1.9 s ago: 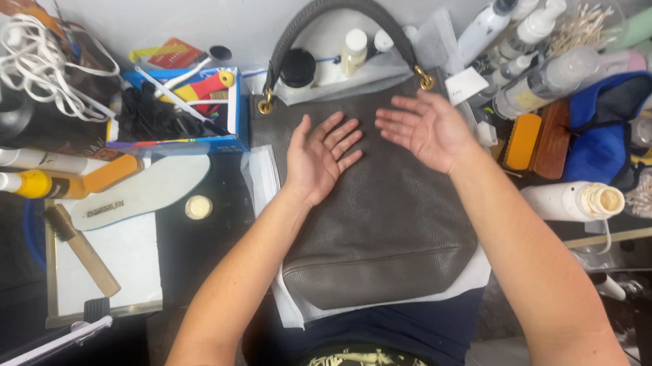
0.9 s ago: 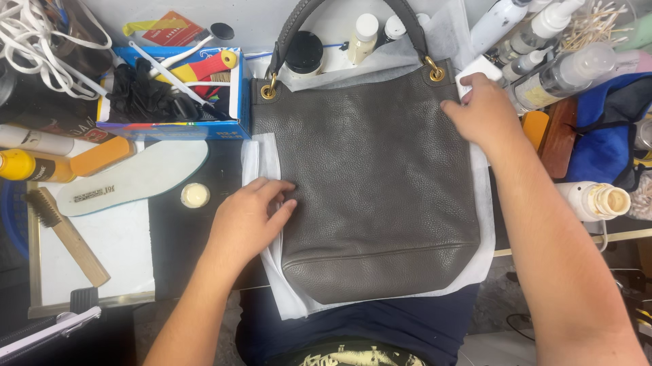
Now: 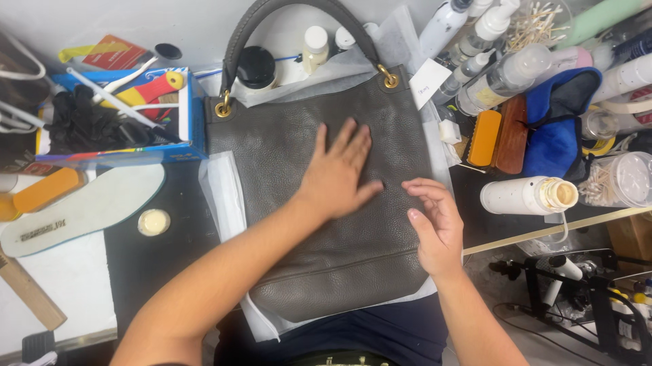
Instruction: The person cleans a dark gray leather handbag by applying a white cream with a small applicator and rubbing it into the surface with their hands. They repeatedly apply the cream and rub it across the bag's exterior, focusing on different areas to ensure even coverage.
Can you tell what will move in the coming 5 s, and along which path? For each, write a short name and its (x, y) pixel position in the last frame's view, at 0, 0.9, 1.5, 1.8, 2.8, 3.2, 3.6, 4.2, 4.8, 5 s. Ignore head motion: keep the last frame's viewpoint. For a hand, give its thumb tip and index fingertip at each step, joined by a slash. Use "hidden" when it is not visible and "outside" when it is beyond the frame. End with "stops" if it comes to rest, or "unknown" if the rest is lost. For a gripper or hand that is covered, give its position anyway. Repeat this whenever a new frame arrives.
left hand: (377, 180)/(361, 130) (405, 181)/(380, 127) (402, 226)/(388, 168) (384, 245)/(391, 197) (282, 163)/(322, 168) (291, 181)/(327, 188) (294, 206)/(327, 211) (236, 173)/(275, 164) (232, 109)/(284, 103) (231, 114)/(280, 111)
right hand: (411, 211)/(411, 191) (439, 215)/(436, 197) (459, 212)/(450, 196) (497, 211)/(477, 199) (398, 165)/(364, 167) (392, 169)/(360, 167) (388, 185)/(357, 182) (374, 169)/(350, 168) (371, 106)/(343, 113) (383, 98)/(350, 108)

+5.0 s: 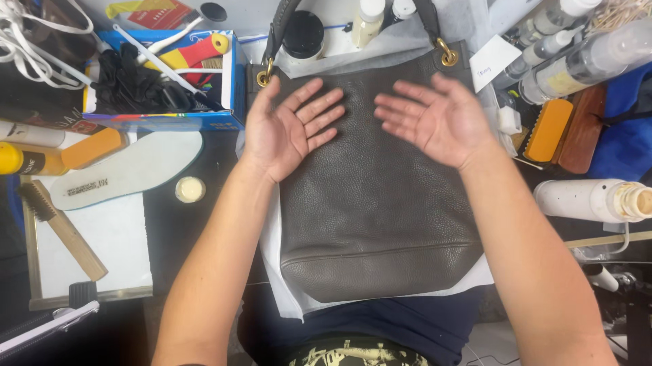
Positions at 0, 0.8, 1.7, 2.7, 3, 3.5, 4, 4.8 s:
dark gray leather handbag: (373, 181) (373, 181) (376, 179) (346, 228) (381, 218) (376, 216) (350, 240) (320, 207)
left hand: (272, 80)/(321, 82) (290, 121)/(318, 120) (300, 215)/(283, 208) (251, 195)/(228, 165) (278, 145)/(259, 108) (238, 165)/(278, 120) (242, 138)/(301, 108) (248, 131)/(302, 109)
right hand: (437, 77)/(396, 86) (451, 130)/(421, 118) (423, 22)/(438, 3) outside outside outside outside outside

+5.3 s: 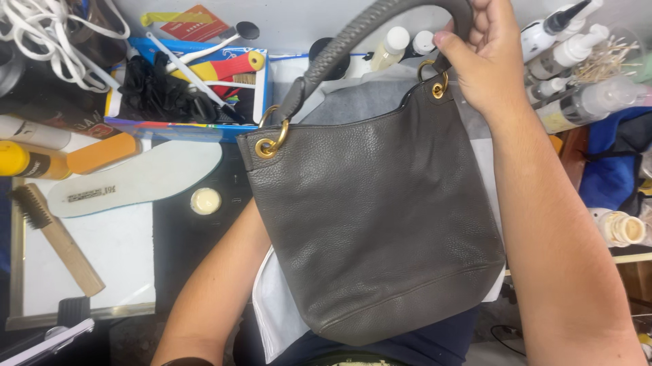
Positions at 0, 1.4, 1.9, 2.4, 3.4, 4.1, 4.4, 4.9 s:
dark gray leather handbag: (379, 219) (382, 220) (375, 222) (376, 218) (385, 237) (614, 304) (592, 270) (509, 222)
white fabric dust bag: (277, 300) (277, 300) (277, 300) (277, 300) (277, 300) (375, 249) outside outside
left hand: (295, 142)/(344, 129) (298, 127)/(349, 121) (292, 126)/(344, 121) (285, 121)/(339, 114) (328, 139)/(371, 159) (352, 223)/(320, 199) (358, 178)/(354, 145) (296, 162)/(335, 147)
right hand: (442, 35)/(456, 3) (418, 53)/(429, 13) (404, 72)/(424, 26) (354, 212)/(357, 174) (324, 130)/(323, 79) outside outside outside

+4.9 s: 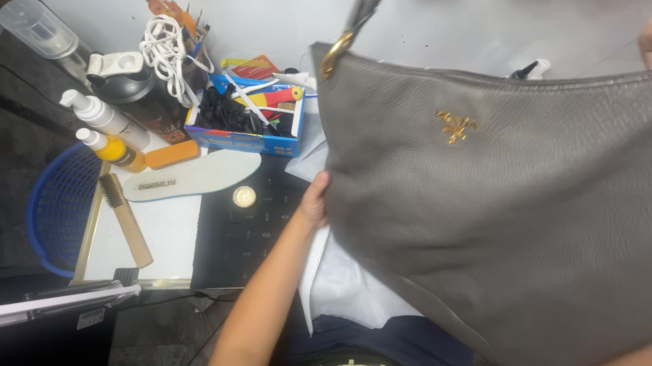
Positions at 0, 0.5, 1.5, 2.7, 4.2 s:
dark gray leather handbag: (494, 208) (454, 211) (404, 203) stops
white fabric dust bag: (346, 274) (346, 274) (324, 222) (318, 220) (360, 164)
left hand: (324, 172)/(356, 167) (343, 243)/(358, 200) (309, 200)/(305, 189) (284, 249)/(277, 233) (388, 233)/(373, 189)
right hand: (609, 45)/outside (593, 94)/(520, 62) (473, 98)/(489, 78) (473, 245)/(502, 228) (431, 217)/(451, 183)

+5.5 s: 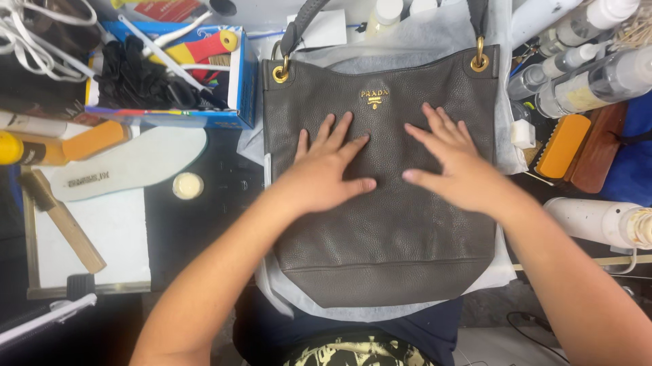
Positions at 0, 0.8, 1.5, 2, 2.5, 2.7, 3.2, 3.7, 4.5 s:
dark gray leather handbag: (382, 188) (382, 188) (382, 188) (384, 166) (408, 157) (407, 154) (392, 161) (372, 191) (368, 192)
white fabric dust bag: (267, 193) (267, 193) (245, 205) (308, 261) (339, 235) (338, 231) (323, 234) (247, 224) (247, 224)
left hand: (369, 189)/(363, 137) (385, 221)/(363, 159) (267, 214)/(263, 212) (287, 231)/(268, 203) (298, 241)/(292, 206) (306, 226)/(299, 195) (296, 228)/(280, 193) (235, 222)/(233, 210) (201, 195)/(155, 189)
right hand: (405, 175)/(409, 121) (389, 187)/(406, 128) (314, 332)/(308, 265) (405, 221)/(409, 200) (477, 142)/(455, 140) (475, 142)/(453, 141) (437, 197)/(425, 173) (319, 307)/(304, 255) (516, 157)/(533, 148)

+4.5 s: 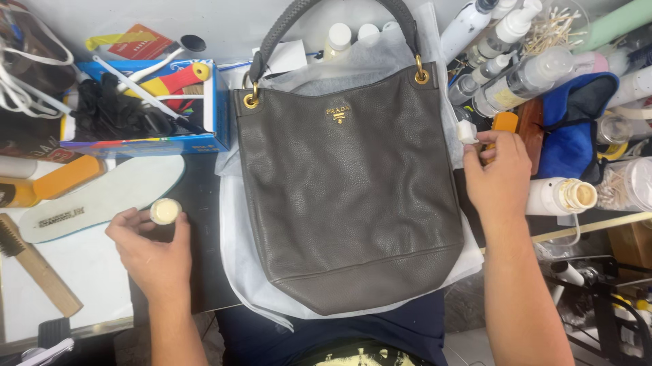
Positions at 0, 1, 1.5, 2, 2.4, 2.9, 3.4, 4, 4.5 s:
small round cap of cream: (165, 211) (327, 202) (325, 198) (311, 186) (307, 185) (298, 180) (287, 203) stops
small white sponge applicator: (467, 132) (407, 169) (341, 191) (314, 183) (315, 176) (318, 162) (270, 133) (309, 121) (353, 113)
left hand: (184, 216)/(136, 215) (336, 220)/(312, 176) (337, 215)/(310, 173) (323, 201)/(293, 163) (318, 201)/(286, 159) (307, 195)/(270, 156) (298, 220)/(261, 189) (297, 221)/(261, 189) (295, 217)/(257, 184)
right hand: (471, 150)/(483, 141) (428, 172)/(416, 154) (346, 209)/(339, 190) (323, 202)/(311, 187) (323, 189)/(317, 174) (334, 165)/(327, 156) (277, 135)/(274, 125) (313, 122)/(311, 113) (360, 117)/(358, 106)

